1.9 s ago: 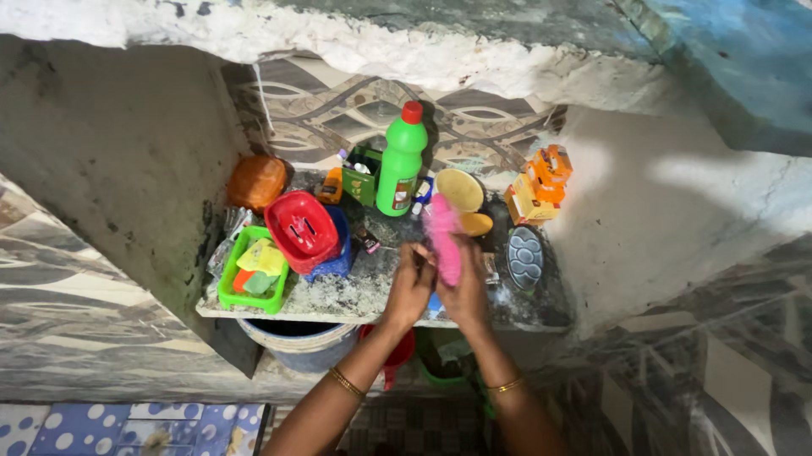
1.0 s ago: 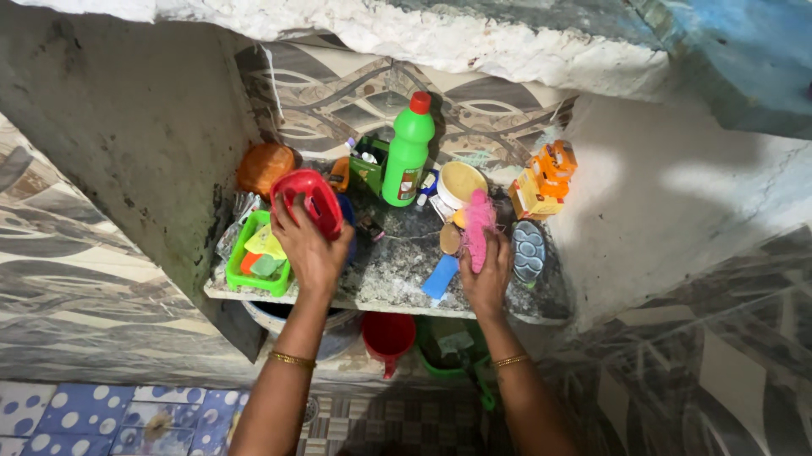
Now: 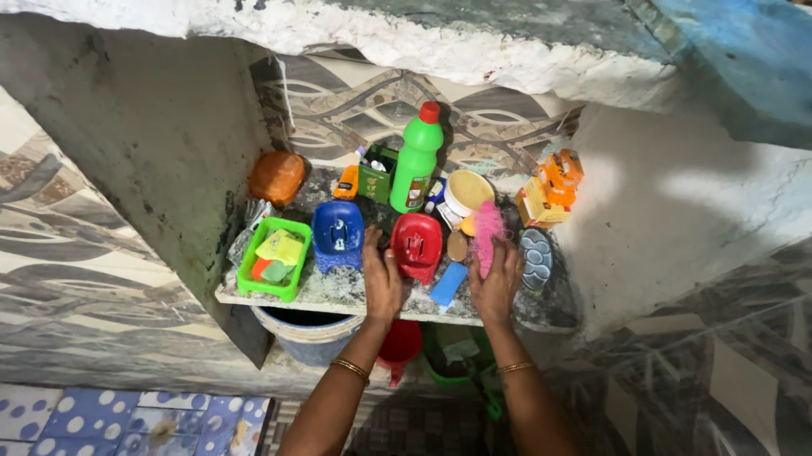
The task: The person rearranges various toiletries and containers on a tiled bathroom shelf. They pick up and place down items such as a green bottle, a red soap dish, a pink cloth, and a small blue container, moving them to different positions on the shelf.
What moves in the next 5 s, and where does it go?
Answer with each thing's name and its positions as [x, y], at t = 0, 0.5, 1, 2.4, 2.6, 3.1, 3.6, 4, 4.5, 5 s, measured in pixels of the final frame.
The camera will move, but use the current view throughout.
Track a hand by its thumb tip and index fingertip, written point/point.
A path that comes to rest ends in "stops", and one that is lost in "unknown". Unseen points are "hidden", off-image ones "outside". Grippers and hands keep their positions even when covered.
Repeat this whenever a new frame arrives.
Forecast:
pink mesh cloth: [487, 236] [484, 233] [490, 233] [476, 257] stops
green bottle with red cap: [417, 158] [417, 158] [417, 158] [421, 158] [420, 166] [468, 155] [506, 162] [495, 163] [441, 189] [375, 225]
left hand: [390, 247]/[377, 229] [391, 232]/[390, 228] [390, 226]/[388, 221] [380, 264]/[380, 251] [380, 264]/[381, 254] [382, 268]/[378, 246] [383, 267]/[378, 246] [384, 269]/[379, 248] [384, 266]/[378, 246] [401, 270]/[358, 232]
right hand: [475, 258]/[493, 237] [473, 257]/[492, 236] [474, 258]/[494, 236] [404, 181]/[429, 158] [402, 190]/[428, 160] [454, 177]/[492, 141] [495, 187]/[525, 155] [478, 188]/[507, 157] [441, 217]/[469, 175] [366, 256]/[388, 207]

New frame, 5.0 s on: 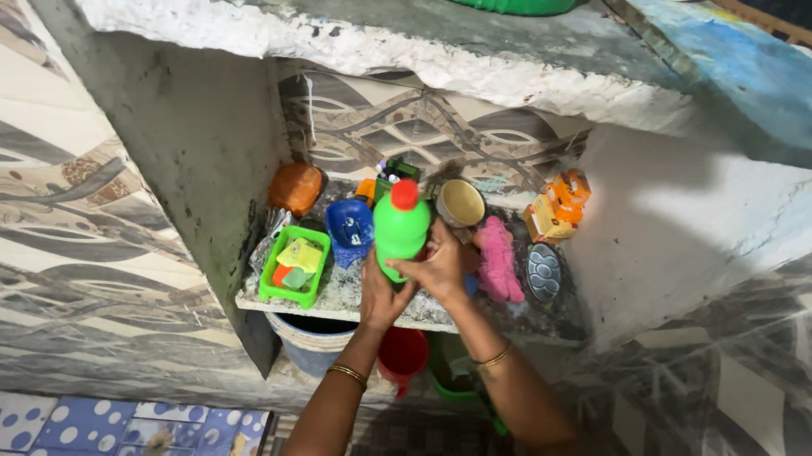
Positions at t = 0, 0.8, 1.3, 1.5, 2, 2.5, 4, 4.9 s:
green bottle with red cap: [401, 229] [455, 217] [488, 161] [525, 160] [496, 172] [501, 172] [492, 164] [492, 164]
round white tub with yellow inside: [461, 203] [461, 203] [461, 203] [461, 203] [461, 203] [461, 203] [434, 196] [592, 316]
left hand: [416, 276]/[376, 238] [420, 276]/[392, 245] [409, 274]/[398, 257] [410, 274]/[400, 261] [409, 274]/[400, 261] [408, 274]/[402, 262] [404, 270]/[398, 262] [555, 279]/[557, 261]
right hand: [388, 260]/[409, 214] [426, 238]/[444, 215] [462, 180]/[492, 151] [504, 169]/[533, 145] [480, 192]/[501, 160] [483, 183]/[506, 157] [454, 201]/[473, 187] [602, 342]/[601, 338]

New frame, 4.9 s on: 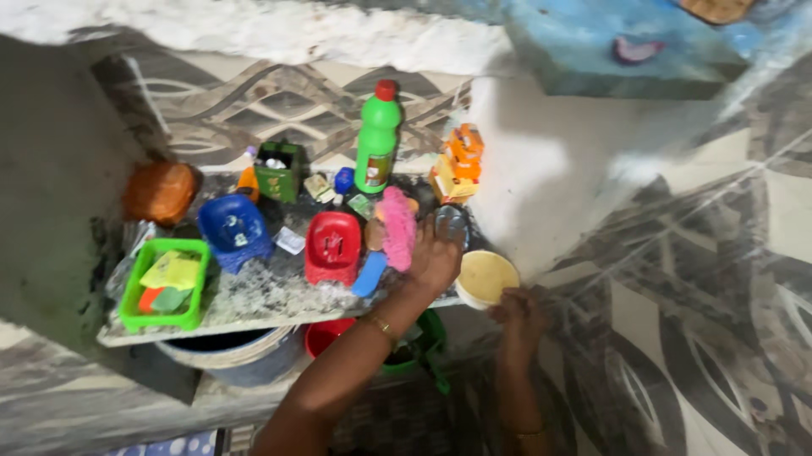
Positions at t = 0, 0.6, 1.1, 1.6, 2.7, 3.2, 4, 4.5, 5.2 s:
round white tub with yellow inside: [486, 279] [469, 263] [558, 358] [541, 344] [479, 255] stops
grey-blue oval scrub brush: [450, 225] [446, 213] [442, 208] [451, 214] [455, 248] [461, 246] [441, 257] [286, 270] [277, 277]
left hand: [459, 244]/[459, 225] [456, 225]/[433, 192] [452, 225]/[425, 181] [458, 233]/[433, 188] [463, 284]/[433, 227] [430, 282]/[416, 242] [368, 273]/[362, 261] [254, 270]/[281, 256] [247, 275]/[267, 267]
right hand: [509, 296]/[507, 292] [488, 284]/[486, 278] [559, 351]/[563, 349] [557, 340]/[558, 338] [461, 262]/[463, 246] [479, 249]/[452, 246] [449, 269]/[449, 252] [373, 273]/[385, 261] [380, 287]/[400, 253]

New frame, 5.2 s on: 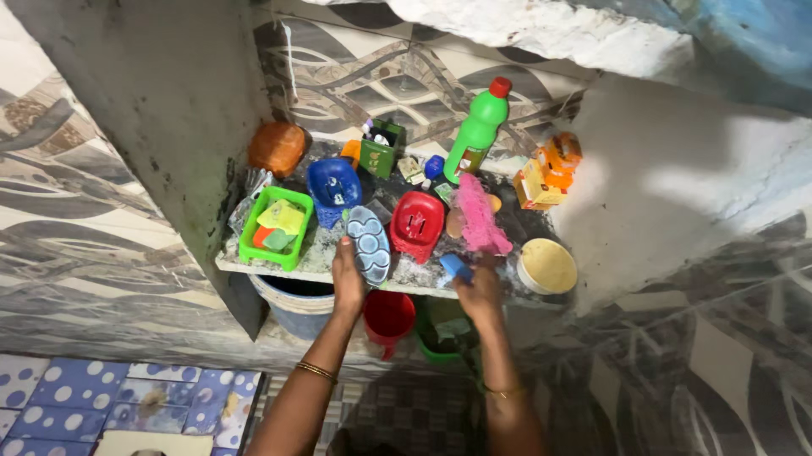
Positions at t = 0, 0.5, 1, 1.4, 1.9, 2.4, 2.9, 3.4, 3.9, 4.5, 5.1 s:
round white tub with yellow inside: [547, 267] [547, 267] [547, 267] [547, 267] [550, 270] [456, 222] [41, 269] [19, 200] outside outside [399, 237]
grey-blue oval scrub brush: [368, 247] [361, 236] [363, 239] [399, 242] [387, 259] [273, 305] [24, 411] outside outside outside [279, 298]
blue soap bar: [457, 269] [368, 240] [366, 237] [402, 244] [389, 259] [270, 307] [26, 411] outside outside [136, 349] [275, 300]
left hand: [344, 239]/[358, 236] [346, 243]/[342, 239] [345, 240]/[344, 234] [379, 248]/[377, 234] [363, 259]/[372, 248] [269, 307]/[263, 288] [23, 411]/[3, 430] outside outside outside [266, 300]/[276, 289]
right hand: [456, 275]/[480, 248] [370, 252]/[393, 230] [368, 266]/[389, 233] [492, 277]/[522, 261] [566, 298]/[568, 289] [476, 253]/[474, 247] [62, 246]/[62, 241] [4, 186]/[3, 178] outside [32, 253]/[3, 246] [427, 270]/[422, 261]

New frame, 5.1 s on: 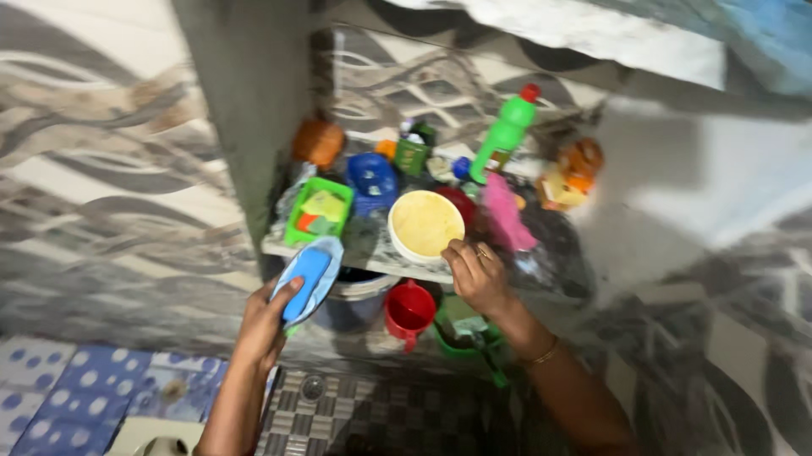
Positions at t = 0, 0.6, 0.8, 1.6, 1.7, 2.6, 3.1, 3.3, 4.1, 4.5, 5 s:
pink mesh cloth: [505, 213] [505, 213] [505, 213] [505, 213] [505, 213] [505, 213] [510, 201] [514, 201] [393, 231] [397, 231] [357, 243]
round white tub with yellow inside: [425, 225] [580, 253] stops
grey-blue oval scrub brush: [307, 281] [444, 242] [457, 245] [521, 228] [540, 219] [554, 217] [559, 221] [563, 221] [549, 214] [540, 212] [556, 220]
blue soap bar: [304, 282] [442, 241] [455, 243] [524, 228] [540, 218] [554, 214] [561, 218] [565, 217] [551, 211] [543, 210] [558, 218]
yellow-orange oval soap: [536, 195] [536, 195] [536, 195] [536, 195] [536, 195] [536, 195] [536, 195] [536, 195] [536, 195] [536, 195] [517, 193]
left hand: [297, 282]/[303, 273] [445, 232]/[449, 235] [456, 233]/[463, 236] [481, 222]/[501, 217] [479, 231]/[469, 209] [436, 203]/[431, 190] [523, 239]/[519, 199] [521, 216]/[511, 203] [369, 231]/[369, 223] [395, 270]/[399, 227] [415, 237]/[432, 209]
right hand: [452, 257]/[447, 248] [583, 278]/[585, 270] [574, 277]/[573, 268] [513, 267]/[536, 238] [532, 253]/[558, 225] [537, 241]/[557, 217] [553, 230]/[572, 212] [557, 229]/[577, 212] [558, 225]/[560, 208] [568, 220]/[559, 206] [508, 214]/[504, 189]

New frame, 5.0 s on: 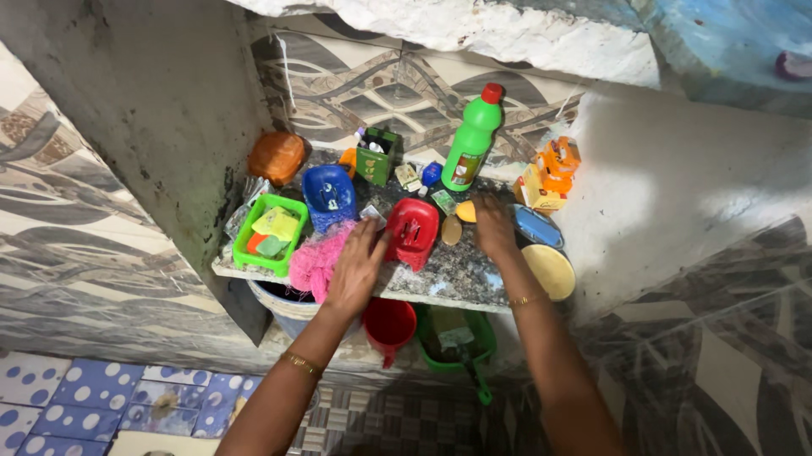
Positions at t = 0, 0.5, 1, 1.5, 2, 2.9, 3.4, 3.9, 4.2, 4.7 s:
yellow-orange oval soap: [468, 212] [460, 207] [418, 210] [391, 227] [323, 199] [245, 182] stops
blue soap dish: [329, 196] [329, 196] [329, 196] [329, 196] [329, 196] [326, 203] [312, 184] [306, 189] stops
dark green box holder: [378, 156] [378, 156] [378, 156] [378, 156] [378, 156] [378, 156] [378, 156] [369, 164] [389, 178] [392, 167]
left hand: [372, 259]/[386, 229] [376, 252]/[384, 222] [372, 254]/[380, 226] [374, 258]/[379, 236] stops
right hand: [481, 227]/[475, 200] [476, 225]/[474, 199] [433, 216]/[442, 215] [413, 222]/[424, 220] [354, 206]/[370, 186] [353, 206]/[359, 201] [338, 181]/[345, 187] [367, 169]/[378, 163] [399, 176]/[405, 175] [347, 166]/[350, 161]

